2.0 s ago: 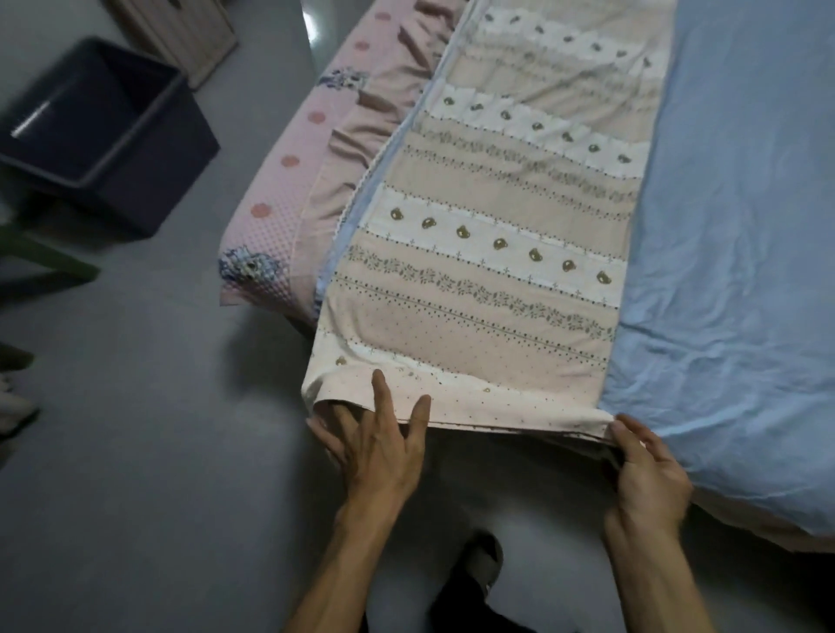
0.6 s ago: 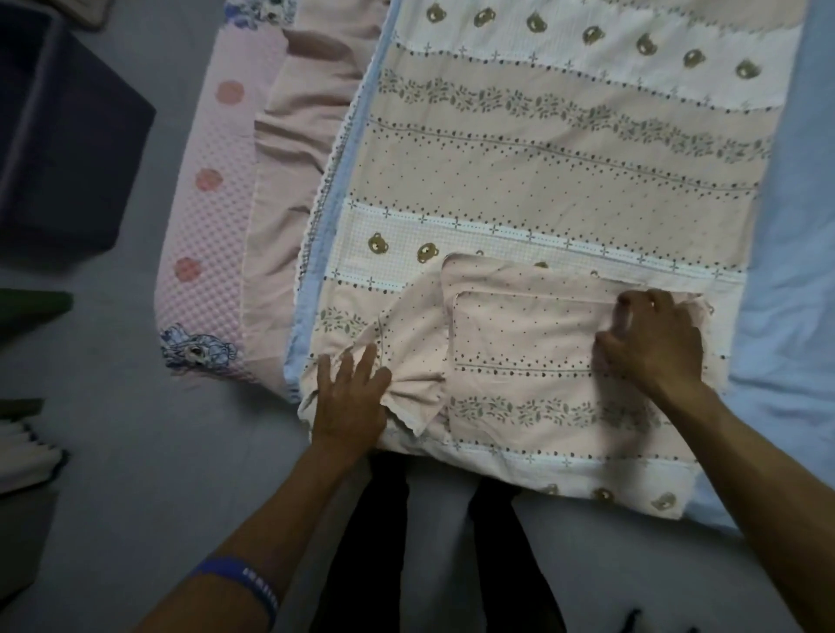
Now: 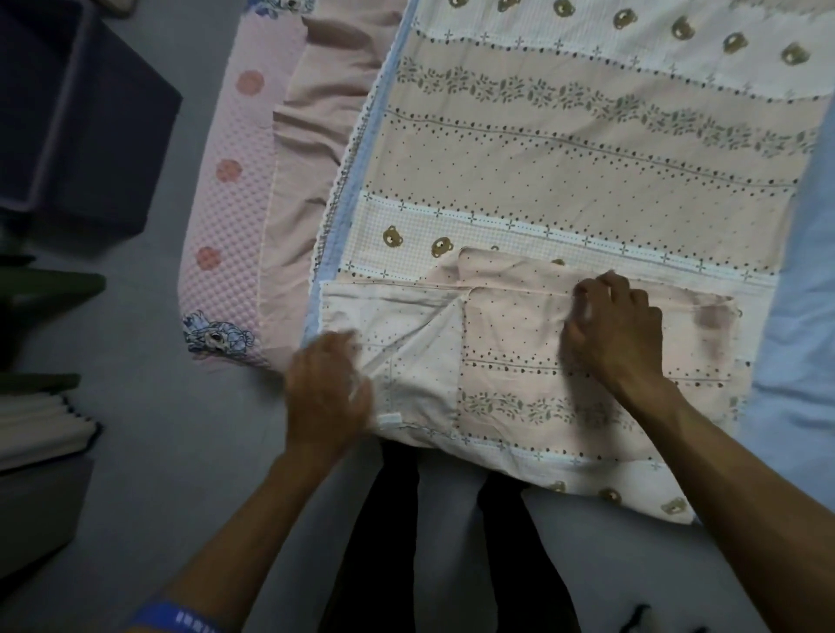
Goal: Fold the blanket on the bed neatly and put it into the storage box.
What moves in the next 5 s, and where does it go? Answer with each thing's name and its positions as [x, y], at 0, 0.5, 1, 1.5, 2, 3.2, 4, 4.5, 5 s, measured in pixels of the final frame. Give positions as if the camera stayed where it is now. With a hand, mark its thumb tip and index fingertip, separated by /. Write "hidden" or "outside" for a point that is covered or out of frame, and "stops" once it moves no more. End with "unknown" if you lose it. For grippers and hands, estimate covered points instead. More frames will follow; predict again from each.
beige striped bear-print blanket: [568, 228] [567, 224] [566, 216] [567, 222] [568, 222] [572, 192] [564, 232] [563, 254] [566, 233]
left hand: [378, 391]/[376, 348] [345, 331]/[340, 318] [467, 317]/[475, 288] [371, 248]/[338, 239] [341, 272]/[336, 258] [393, 185]/[370, 179] [332, 395]/[325, 371] [324, 395]/[337, 370] [328, 404]/[336, 382]
right hand: [577, 314]/[586, 297] [570, 333]/[577, 303] [572, 305]/[569, 292] [573, 316]/[569, 298] [663, 315]/[657, 317] [749, 274]/[759, 268] [694, 487]/[693, 502] [716, 510]/[708, 505] [686, 547]/[692, 501]

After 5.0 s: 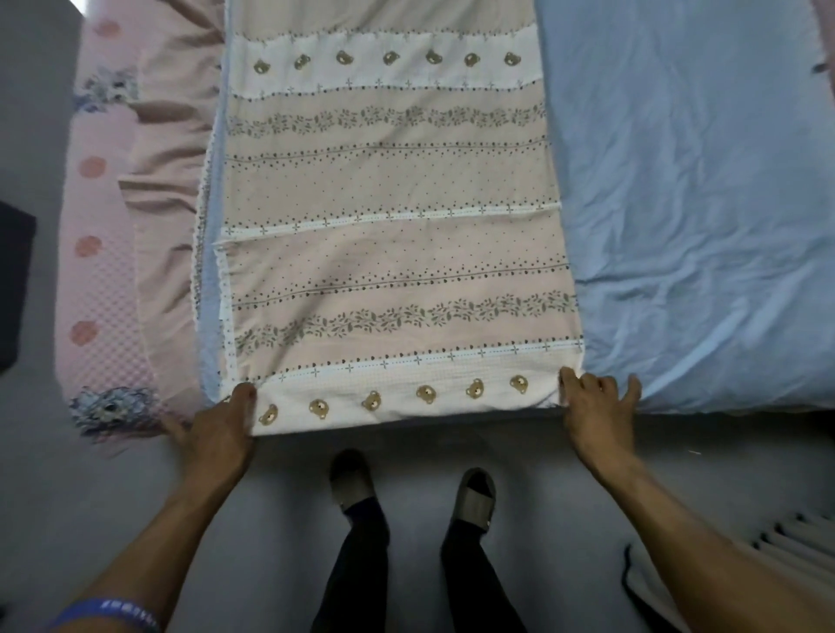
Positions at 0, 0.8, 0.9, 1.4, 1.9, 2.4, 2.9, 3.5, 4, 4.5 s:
beige striped bear-print blanket: [395, 209] outside outside outside [379, 19] [384, 38] [387, 40] outside [388, 106] [387, 176]
left hand: [242, 427]/[245, 404] [156, 301]/[163, 277] [146, 219]/[146, 202] [213, 33]/[205, 53] [240, 10]/[234, 21] [335, 119]/[322, 84] [310, 224]/[289, 181] [223, 187]/[238, 166] [205, 486]/[226, 461] [145, 611]/[176, 574]
right hand: [585, 426]/[575, 388] [658, 240]/[641, 236] [657, 165]/[640, 172] [575, 36]/[571, 40] [550, 25]/[553, 41] [426, 114]/[434, 79] [495, 220]/[486, 175] [575, 172]/[574, 144] [632, 458]/[621, 420] [663, 507]/[639, 472]

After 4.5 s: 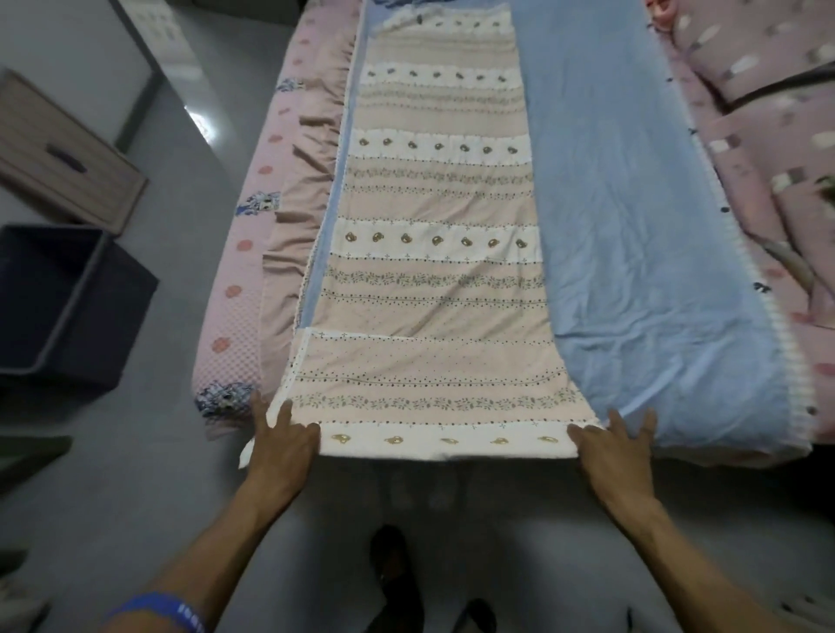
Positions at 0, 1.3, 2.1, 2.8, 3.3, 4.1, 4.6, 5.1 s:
beige striped bear-print blanket: [434, 255] [437, 214] [437, 227] [435, 219] [438, 216] [448, 198] [438, 215] [440, 232]
left hand: [274, 483]/[295, 463] [347, 218]/[350, 214] [365, 291]/[357, 272] [347, 354]/[360, 312] [337, 334]/[346, 317] [327, 332]/[335, 338] [359, 241]/[356, 247] [356, 243]/[354, 247]
right hand: [589, 452]/[578, 436] [539, 235]/[538, 241] [506, 274]/[517, 260] [520, 353]/[512, 314] [536, 343]/[525, 317] [610, 388]/[580, 347] [547, 238]/[535, 246] [538, 242]/[533, 248]

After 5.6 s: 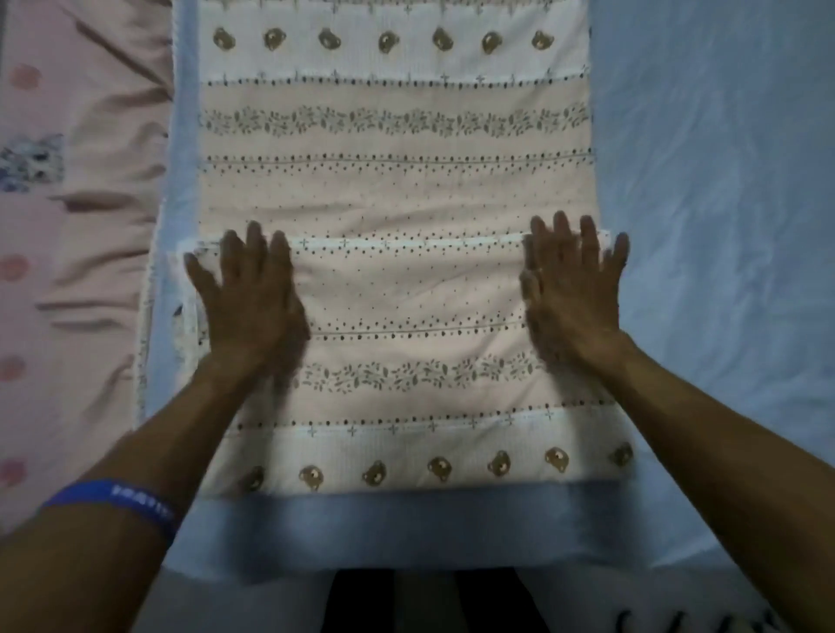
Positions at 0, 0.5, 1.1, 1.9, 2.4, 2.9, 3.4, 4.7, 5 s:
beige striped bear-print blanket: [398, 248] [397, 269] [393, 302] [371, 388] [398, 232] [399, 220] [399, 215] [394, 94] [395, 97]
left hand: [288, 286]/[271, 244] [235, 453]/[219, 412] [235, 470]/[248, 450] outside/[76, 628] [194, 211]/[189, 217] [268, 251]/[264, 205] [280, 217]/[281, 167] outside outside
right hand: [537, 268]/[545, 221] [524, 422]/[529, 372] [581, 450]/[571, 421] [767, 594]/[783, 584] [619, 208]/[621, 215] [552, 236]/[561, 181] [437, 186]/[444, 130] [356, 118]/[377, 77] [356, 114]/[377, 76]

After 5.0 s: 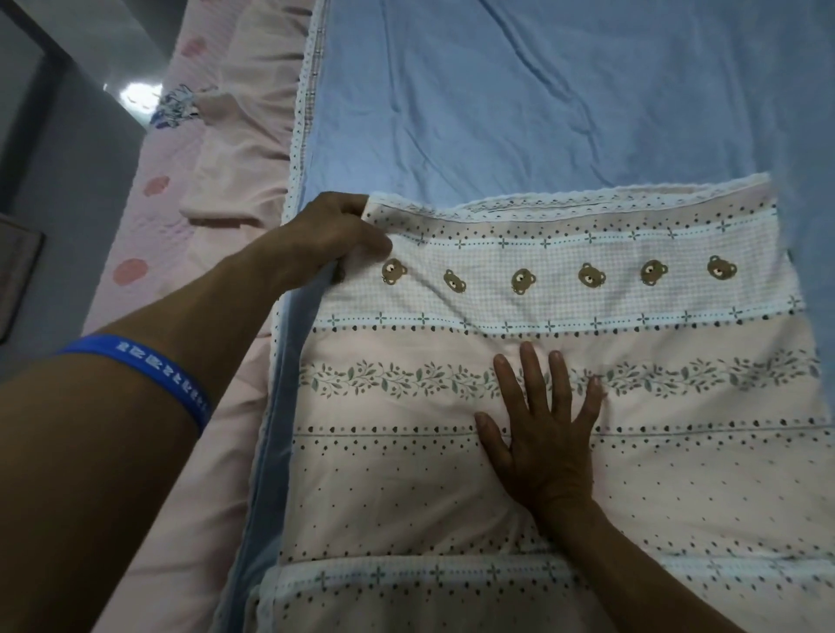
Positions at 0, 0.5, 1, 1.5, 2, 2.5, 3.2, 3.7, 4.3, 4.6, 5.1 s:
beige striped bear-print blanket: [548, 411] [545, 426] [548, 506] outside outside outside outside outside outside outside hidden
left hand: [388, 253]/[397, 227] [415, 294]/[413, 251] [429, 492]/[430, 426] outside outside outside outside [360, 495]/[345, 474] outside/[437, 581] outside unknown
right hand: [484, 408]/[509, 355] [485, 408]/[509, 355] [479, 408]/[501, 351] outside outside outside outside outside/[833, 451] outside outside unknown

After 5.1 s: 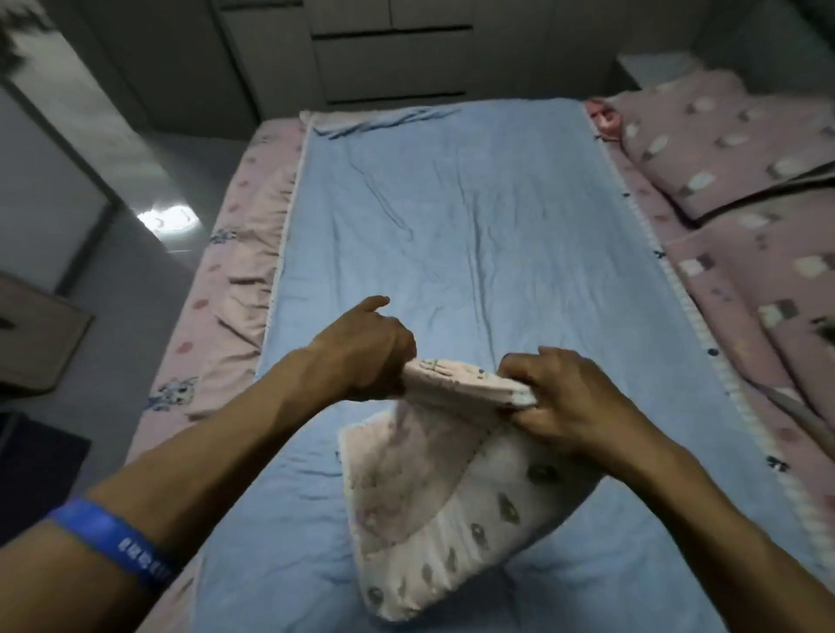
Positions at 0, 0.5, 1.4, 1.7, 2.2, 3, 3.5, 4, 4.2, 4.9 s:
beige striped bear-print blanket: [457, 476] [415, 312] [394, 580] [396, 516] [400, 497] [402, 502] [155, 622] outside outside outside
left hand: [402, 377]/[397, 367] [312, 201]/[312, 187] outside [331, 469]/[331, 461] [360, 507]/[353, 472] [342, 516]/[321, 463] outside outside outside outside
right hand: [499, 402]/[503, 400] [547, 175]/[551, 170] outside [474, 452]/[462, 447] [435, 478]/[447, 446] [458, 499]/[453, 456] [257, 531]/[232, 482] outside outside outside

